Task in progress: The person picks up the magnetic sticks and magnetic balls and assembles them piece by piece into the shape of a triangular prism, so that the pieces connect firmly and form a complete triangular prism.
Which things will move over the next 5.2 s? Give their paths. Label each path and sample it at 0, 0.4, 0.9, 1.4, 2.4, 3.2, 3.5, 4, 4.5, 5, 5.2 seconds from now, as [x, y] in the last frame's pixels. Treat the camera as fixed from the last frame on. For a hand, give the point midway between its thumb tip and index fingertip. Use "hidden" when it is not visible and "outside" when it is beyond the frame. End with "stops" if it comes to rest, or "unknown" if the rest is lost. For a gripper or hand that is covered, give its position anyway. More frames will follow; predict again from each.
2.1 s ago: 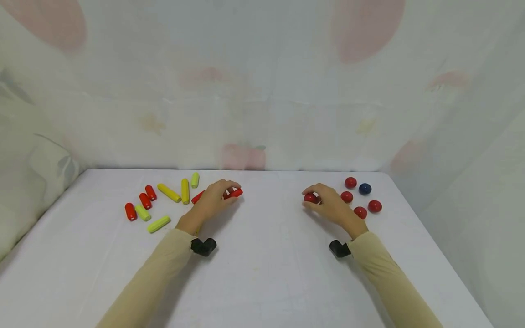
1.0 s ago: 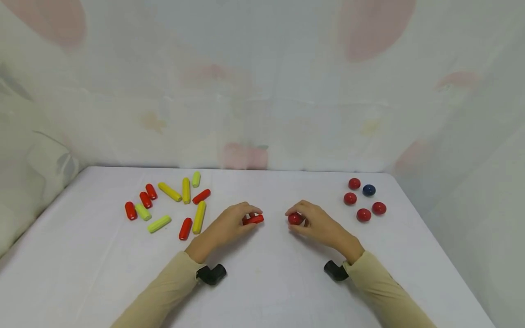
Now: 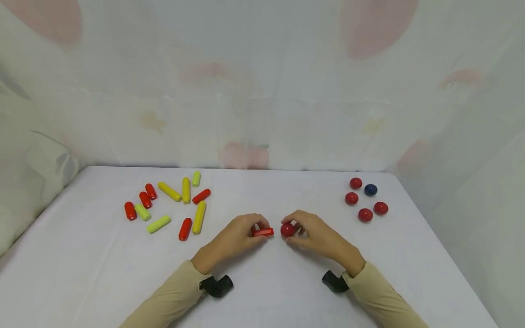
red magnetic stick: [263, 232] [267, 235] [267, 236] [266, 236] [266, 240] [266, 242] [266, 244] [269, 245] [263, 254] [266, 256] [269, 255]
red magnetic ball: [287, 231] [284, 233] [284, 235] [283, 236] [282, 244] [282, 249] [282, 241] [279, 237] [273, 235] [269, 236] [268, 234]
red magnetic ball: [351, 199] [351, 199] [351, 199] [351, 199] [351, 199] [351, 199] [351, 199] [351, 198] [345, 203] stops
left hand: [262, 236] [265, 239] [264, 241] [264, 240] [263, 243] [264, 247] [265, 248] [267, 242] [267, 240] stops
right hand: [279, 234] [277, 237] [276, 239] [290, 225] [319, 206] [339, 198] [340, 200] [339, 202] [338, 205] stops

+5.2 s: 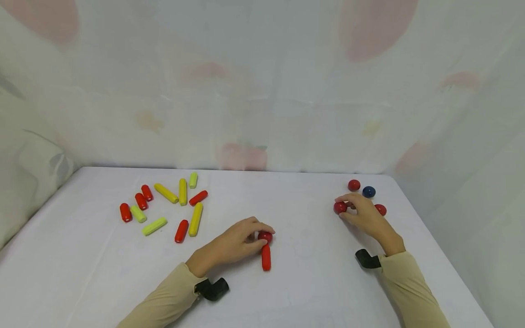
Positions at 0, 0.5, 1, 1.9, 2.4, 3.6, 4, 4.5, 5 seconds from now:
red magnetic stick: [267, 258] [277, 251] [279, 239] stops
red magnetic ball: [340, 208] [335, 205] [326, 207] [304, 225] [297, 231] [294, 234] stops
left hand: [263, 239] [262, 242] [259, 243] [258, 245] [258, 245] [251, 229] [242, 219] [227, 207] [212, 199]
right hand: [335, 209] [329, 206] [320, 209] [298, 229] [290, 234] [286, 239] stops

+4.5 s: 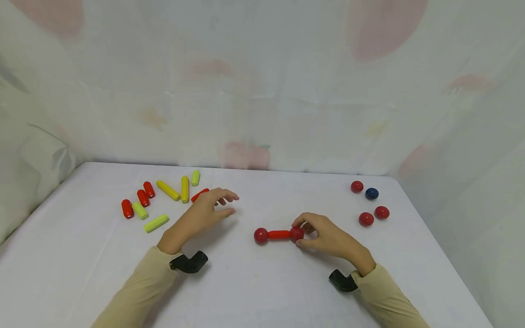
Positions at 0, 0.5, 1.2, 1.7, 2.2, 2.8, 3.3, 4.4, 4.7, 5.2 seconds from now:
red magnetic ball: [261, 236] [261, 236] [261, 236] [261, 236] [261, 236] [260, 228] [261, 224] [258, 222] [257, 224] [257, 227]
red magnetic ball: [296, 234] [296, 234] [296, 234] [296, 234] [297, 234] [296, 234] [294, 237] [288, 241] [290, 236] [291, 233]
red magnetic stick: [199, 194] [200, 195] [201, 196] [200, 195] [204, 201] [215, 201] [227, 211] [246, 228] [245, 238] [246, 243]
left hand: [229, 206] [215, 198] [203, 196] [197, 197] [201, 201] [215, 203] [225, 214] [244, 230] stops
right hand: [289, 238] [289, 238] [289, 237] [289, 237] [289, 237] [288, 237] [287, 241] [281, 245] [283, 240] [284, 237]

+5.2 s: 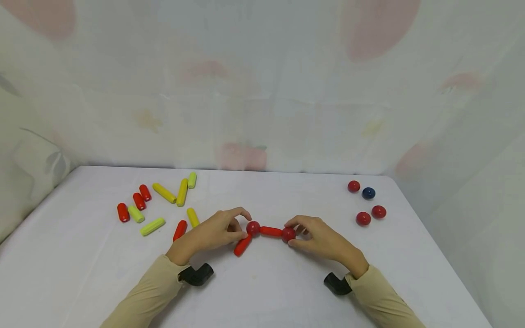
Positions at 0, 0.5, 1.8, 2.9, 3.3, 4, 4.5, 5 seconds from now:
red magnetic ball: [253, 229] [253, 234] [254, 235] [256, 235] [256, 237] [255, 239] stops
red magnetic ball: [288, 234] [288, 234] [290, 231] [289, 227] [288, 226] [286, 223] [283, 221] [278, 219]
red magnetic stick: [243, 245] [245, 253] [251, 254] [254, 255] [256, 258] stops
red magnetic ball: [363, 219] [363, 219] [363, 219] [363, 219] [363, 220] [360, 222] [346, 225] [334, 229]
left hand: [242, 231] [248, 235] [248, 245] [251, 258] stops
right hand: [282, 238] [281, 237] [324, 218] [348, 216] [351, 220] [347, 222] [334, 226] [324, 231]

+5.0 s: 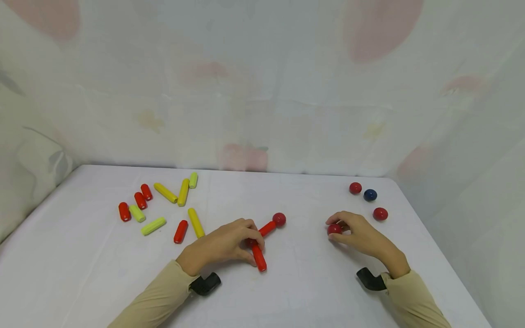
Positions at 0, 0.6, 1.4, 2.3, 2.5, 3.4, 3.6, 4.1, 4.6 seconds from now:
red magnetic stick: [267, 229] [267, 228] [266, 226] [265, 229] [266, 230] [267, 230] [270, 233] [274, 243] [274, 245]
red magnetic ball: [279, 220] [278, 218] [274, 215] [273, 217] [275, 219] [277, 219] [281, 224] [292, 242] [293, 246]
red magnetic ball: [335, 231] [321, 235] [313, 240] [296, 252] [291, 256] [283, 263] [277, 278] [264, 287] [261, 288]
left hand: [253, 261] [254, 255] [255, 251] [254, 254] [254, 254] [255, 252] [255, 252] [253, 253] [249, 242]
right hand: [324, 232] [311, 239] [302, 245] [286, 256] [281, 261] [272, 272] [272, 270] [280, 252] [283, 253]

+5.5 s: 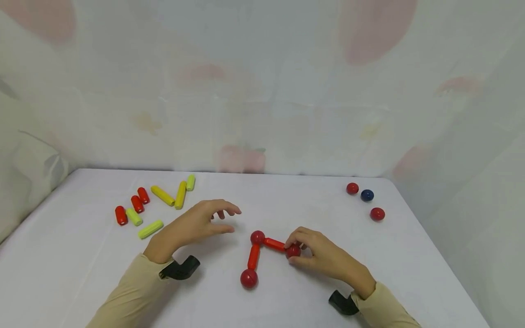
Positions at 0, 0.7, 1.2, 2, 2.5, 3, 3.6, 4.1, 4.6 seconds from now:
red magnetic ball: [293, 252] [292, 255] [292, 255] [293, 254] [292, 256] [291, 258] [289, 261] [285, 264] [285, 265]
red magnetic ball: [249, 279] [246, 277] [246, 277] [246, 277] [246, 277] [242, 275] [238, 274] [233, 271] [233, 272]
red magnetic stick: [177, 235] [177, 235] [177, 235] [177, 235] [187, 226] [200, 226] [217, 233] [228, 243] [246, 255]
left hand: [230, 224] [203, 223] [183, 232] [175, 238] [186, 231] [200, 230] [215, 236] [226, 245] [244, 259]
right hand: [283, 258] [282, 260] [281, 259] [281, 260] [282, 261] [281, 264] [280, 267] [277, 270] [277, 270]

